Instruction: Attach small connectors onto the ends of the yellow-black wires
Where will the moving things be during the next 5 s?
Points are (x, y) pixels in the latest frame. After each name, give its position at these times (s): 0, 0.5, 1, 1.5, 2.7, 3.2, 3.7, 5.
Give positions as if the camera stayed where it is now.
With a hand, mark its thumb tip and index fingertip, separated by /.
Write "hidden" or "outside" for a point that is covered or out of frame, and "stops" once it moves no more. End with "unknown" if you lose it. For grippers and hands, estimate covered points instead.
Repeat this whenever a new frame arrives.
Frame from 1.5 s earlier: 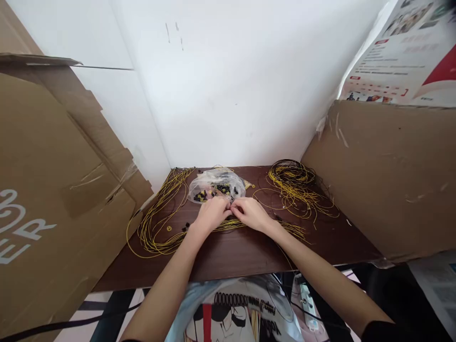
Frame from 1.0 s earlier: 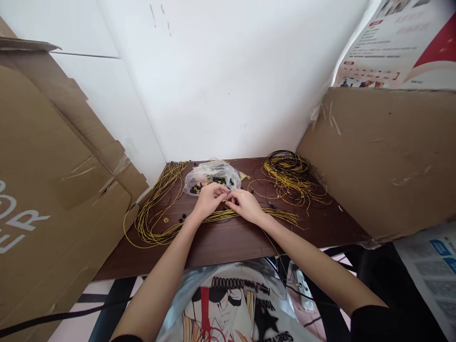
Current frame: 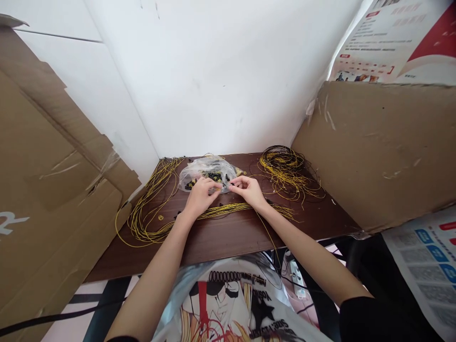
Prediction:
yellow-black wire: (261, 220) (255, 219) stops
left hand: (221, 190)/(223, 190) (208, 186)/(211, 185) (219, 183)/(221, 180) (222, 190)/(226, 189) (227, 190)/(227, 186) stops

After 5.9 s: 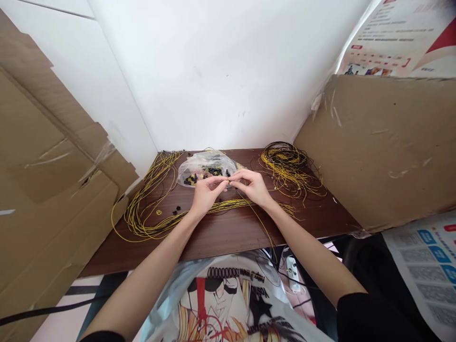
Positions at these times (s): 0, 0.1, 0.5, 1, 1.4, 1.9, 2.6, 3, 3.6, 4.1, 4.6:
yellow-black wire: (255, 213) (255, 213) (255, 215) (254, 214) (254, 214) (256, 217) (259, 223) stops

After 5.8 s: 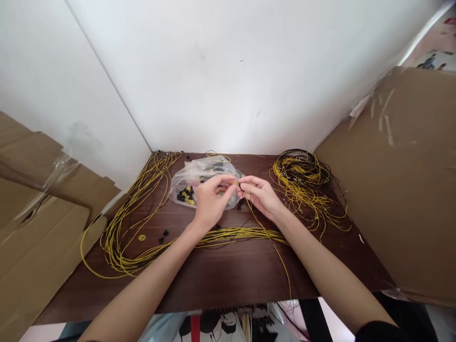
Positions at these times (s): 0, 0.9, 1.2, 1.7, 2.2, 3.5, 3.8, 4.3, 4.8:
yellow-black wire: (265, 231) (259, 218) (257, 222) (266, 233) (270, 237) (252, 246) (248, 240) (247, 242) (256, 248)
small yellow connector: (236, 181) (235, 186) (234, 187) (229, 185) (231, 189) (233, 191) (233, 193) (233, 198) (234, 200)
left hand: (237, 187)/(238, 181) (228, 187)/(236, 176) (235, 192)/(239, 188) (232, 188)/(232, 182) (231, 192)/(233, 189) (232, 194)/(235, 187) (218, 192)/(225, 175) (220, 207)/(222, 204) (231, 197)/(230, 189)
right hand: (241, 187)/(240, 183) (236, 193)/(233, 192) (237, 190)/(237, 191) (244, 187)/(243, 186) (240, 189)/(238, 187) (235, 194)/(233, 191) (236, 194)/(237, 189) (234, 200)/(234, 193) (233, 200)/(230, 196)

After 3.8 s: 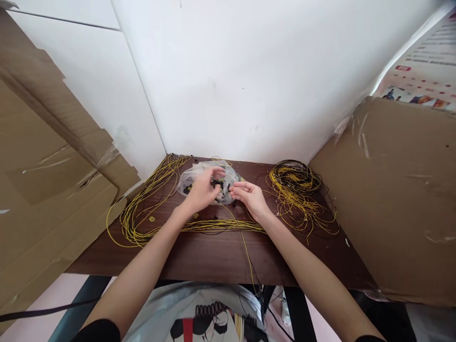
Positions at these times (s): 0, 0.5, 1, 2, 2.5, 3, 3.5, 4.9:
yellow-black wire: (240, 229) (239, 230) (244, 229) (243, 232) (244, 231) (246, 230) stops
left hand: (218, 186)/(225, 173) (219, 201)/(221, 199) (227, 190)/(228, 184) (230, 189)/(230, 181) (232, 189)/(229, 183) (233, 191)/(228, 186) (232, 190)/(231, 186) (235, 191)/(231, 190)
right hand: (233, 189)/(234, 186) (230, 193)/(231, 189) (229, 192)/(227, 190) (226, 193)/(228, 198) (235, 187)/(235, 183) (233, 189)/(233, 185) (234, 188)/(233, 185) (235, 189)/(236, 192)

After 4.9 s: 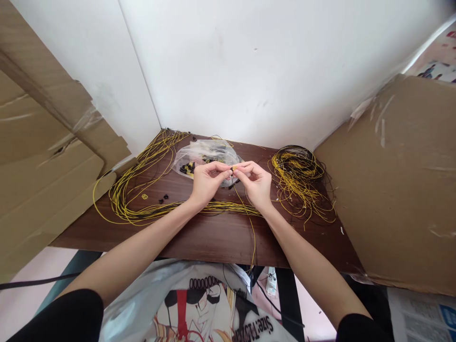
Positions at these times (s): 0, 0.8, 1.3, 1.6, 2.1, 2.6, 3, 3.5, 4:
yellow-black wire: (248, 215) (245, 216) (247, 216) (248, 216) (249, 216) (251, 216) (248, 216) (251, 216) (237, 197)
left hand: (235, 172)/(231, 172) (232, 173)/(231, 174) (231, 173)/(232, 175) (232, 173)/(232, 174) (232, 173)/(231, 174) (235, 172)/(231, 169) (232, 168)/(231, 163) (236, 173)/(237, 170) (239, 182)/(244, 180)
right hand: (235, 171)/(236, 174) (235, 171)/(234, 174) (233, 172)/(236, 175) (234, 171)/(239, 177) (234, 172)/(237, 179) (235, 171)/(237, 175) (243, 168)/(242, 164) (235, 169)/(236, 173) (276, 142)/(275, 155)

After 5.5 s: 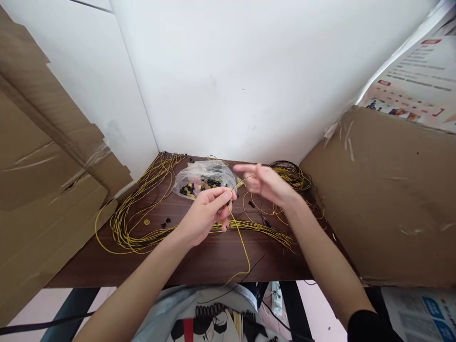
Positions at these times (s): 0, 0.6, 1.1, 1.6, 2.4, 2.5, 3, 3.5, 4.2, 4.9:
yellow-black wire: (232, 212) (247, 183) (293, 165) (306, 160) (272, 188) (289, 186) (284, 179) (254, 184) (245, 205) (235, 193)
left hand: (237, 192)/(237, 201) (243, 197)/(243, 207) (221, 222)/(217, 233) (226, 185)/(226, 180) (251, 175)/(253, 185) (242, 175)/(244, 183) (222, 190)/(222, 197) (238, 187)/(235, 192) (258, 211)/(258, 212) (222, 175)/(222, 174)
right hand: (254, 164)/(236, 171) (272, 137)/(272, 152) (329, 110)/(336, 152) (350, 107)/(337, 143) (315, 198)/(323, 221) (353, 187)/(359, 214) (368, 163)/(364, 185) (265, 169)/(275, 180) (245, 184)/(252, 191) (241, 197)/(252, 205)

